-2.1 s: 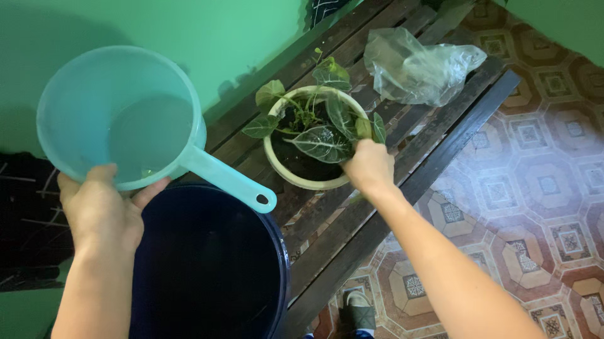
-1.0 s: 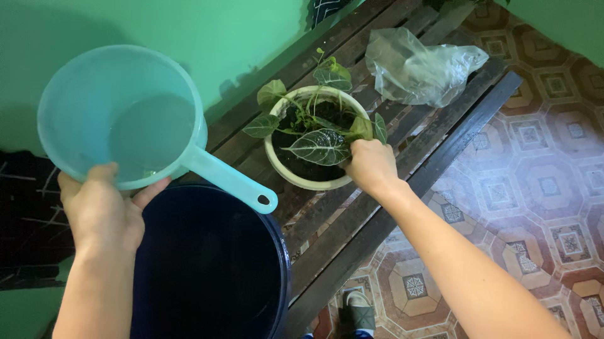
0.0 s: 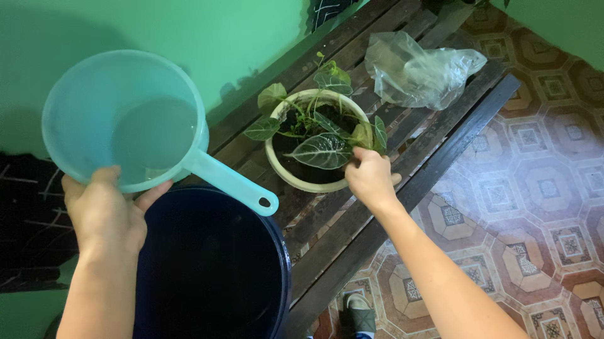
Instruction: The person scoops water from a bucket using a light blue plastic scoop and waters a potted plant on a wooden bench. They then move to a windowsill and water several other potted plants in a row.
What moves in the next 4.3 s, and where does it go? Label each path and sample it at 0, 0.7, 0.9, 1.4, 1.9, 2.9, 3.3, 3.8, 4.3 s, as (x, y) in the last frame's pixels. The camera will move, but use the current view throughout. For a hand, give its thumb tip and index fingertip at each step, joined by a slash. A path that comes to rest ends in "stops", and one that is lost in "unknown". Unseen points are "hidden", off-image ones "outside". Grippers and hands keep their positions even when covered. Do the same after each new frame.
light blue plastic scoop: (130, 123) (130, 124) (130, 124) (131, 123) (132, 126) (149, 294) (199, 295) (209, 263) (209, 263)
left hand: (111, 169)/(90, 155) (111, 168)/(90, 153) (110, 170)/(86, 161) (114, 168)/(90, 155) (114, 168)/(90, 154) (119, 243)/(153, 211) (192, 238)/(220, 228) (218, 194)/(224, 206) (350, 118)/(338, 123)
right hand: (352, 164)/(349, 156) (346, 150)/(341, 149) (351, 151)/(347, 146) (363, 143)/(364, 137) (343, 126)/(342, 115) (349, 129)/(347, 121) (347, 128)/(345, 119) (347, 133)/(345, 123) (359, 138)/(347, 128)

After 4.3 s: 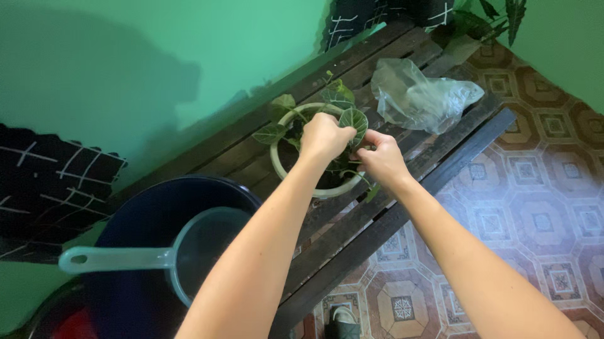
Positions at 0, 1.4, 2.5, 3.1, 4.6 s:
left hand: (351, 132)/(339, 136) (329, 149)/(333, 143) (348, 128)/(337, 139) (347, 129)/(341, 133) (327, 158)/(332, 139)
right hand: (358, 151)/(347, 141) (352, 143)/(348, 138) (369, 156)/(374, 153) (368, 177)/(364, 165) (340, 181)/(339, 172)

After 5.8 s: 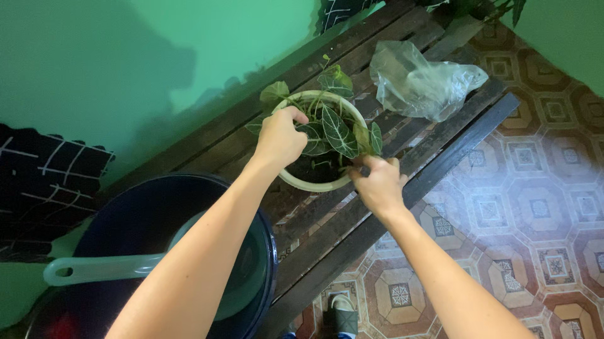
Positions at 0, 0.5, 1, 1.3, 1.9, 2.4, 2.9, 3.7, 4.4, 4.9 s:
left hand: (299, 137)/(303, 122) (297, 131)/(302, 113) (297, 131)/(295, 116) (301, 130)/(296, 114) (316, 170)/(308, 156) (307, 167)/(308, 151) (274, 112)/(279, 107) (297, 114)/(299, 111) (292, 118)/(290, 113) (271, 117)/(269, 104)
right hand: (350, 173)/(353, 165) (344, 175)/(347, 165) (353, 175)/(350, 171) (348, 177)/(340, 174) (346, 184)/(336, 179) (397, 172)/(400, 160) (372, 116)/(371, 106) (364, 139)/(366, 134) (342, 128)/(335, 114) (323, 134)/(327, 121)

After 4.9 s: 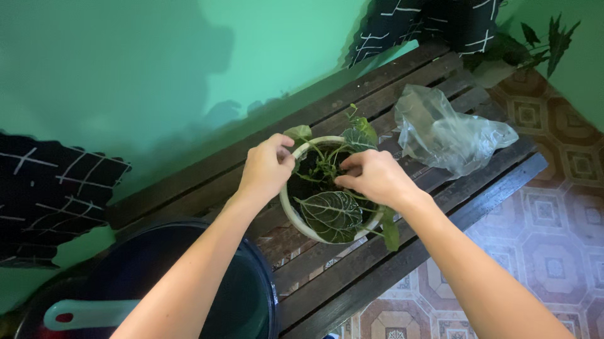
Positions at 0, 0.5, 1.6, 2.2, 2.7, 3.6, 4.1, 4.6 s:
left hand: (290, 158)/(290, 144) (285, 155)/(287, 144) (288, 155)/(290, 146) (332, 133)/(335, 122) (334, 138)/(340, 127) (328, 135)/(329, 124) (321, 133)/(324, 124) (292, 136)/(279, 146)
right hand: (341, 183)/(346, 167) (345, 168)/(347, 162) (377, 161)/(364, 145) (370, 160)/(360, 150) (369, 162)/(358, 152) (380, 157)/(372, 148) (382, 155)/(381, 154) (370, 145)/(372, 141)

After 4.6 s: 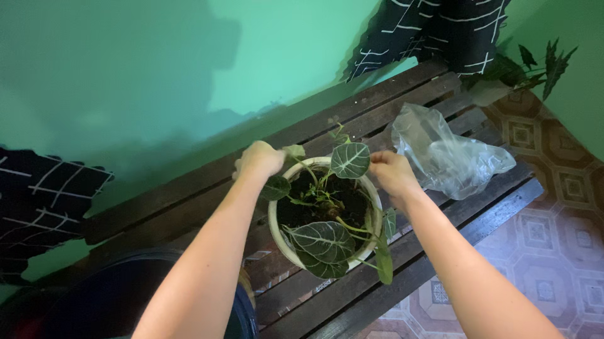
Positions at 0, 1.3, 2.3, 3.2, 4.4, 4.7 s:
leafy plant in white pot: (325, 214) (325, 214) (325, 214) (324, 205) (328, 195) (326, 197)
left hand: (285, 152)/(271, 161) (313, 162)/(311, 153) (271, 177)/(259, 177) (266, 213)/(263, 214) (277, 185)/(273, 194) (271, 192)/(271, 201)
right hand: (365, 165)/(367, 160) (372, 175)/(373, 167) (380, 190)/(380, 185) (368, 173)/(365, 169) (381, 184)/(379, 180) (377, 182)/(372, 180)

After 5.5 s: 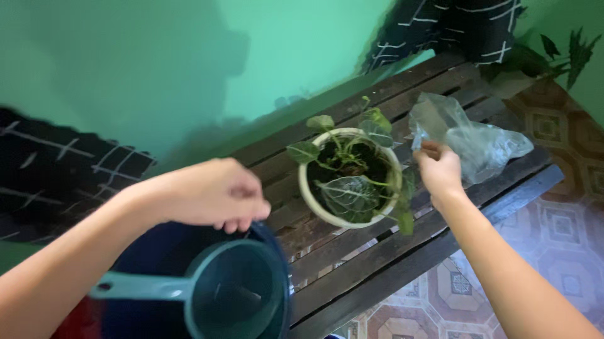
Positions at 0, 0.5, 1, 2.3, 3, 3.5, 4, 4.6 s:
light blue plastic scoop: (234, 290) (238, 283) (231, 275) (227, 263) (217, 283) (263, 169) (382, 90) (359, 100)
left hand: (265, 209)/(246, 221) (205, 298)/(216, 239) (204, 291)/(175, 296) (175, 292)/(176, 292) (147, 279)/(113, 285) (159, 185)/(119, 204) (334, 130)/(309, 153) (327, 140)/(310, 157)
right hand: (415, 152)/(420, 143) (394, 158)/(393, 151) (394, 170)/(392, 163) (395, 169)/(393, 164) (402, 168)/(401, 160) (404, 97)/(383, 95) (348, 128)/(349, 123) (357, 90)/(374, 102)

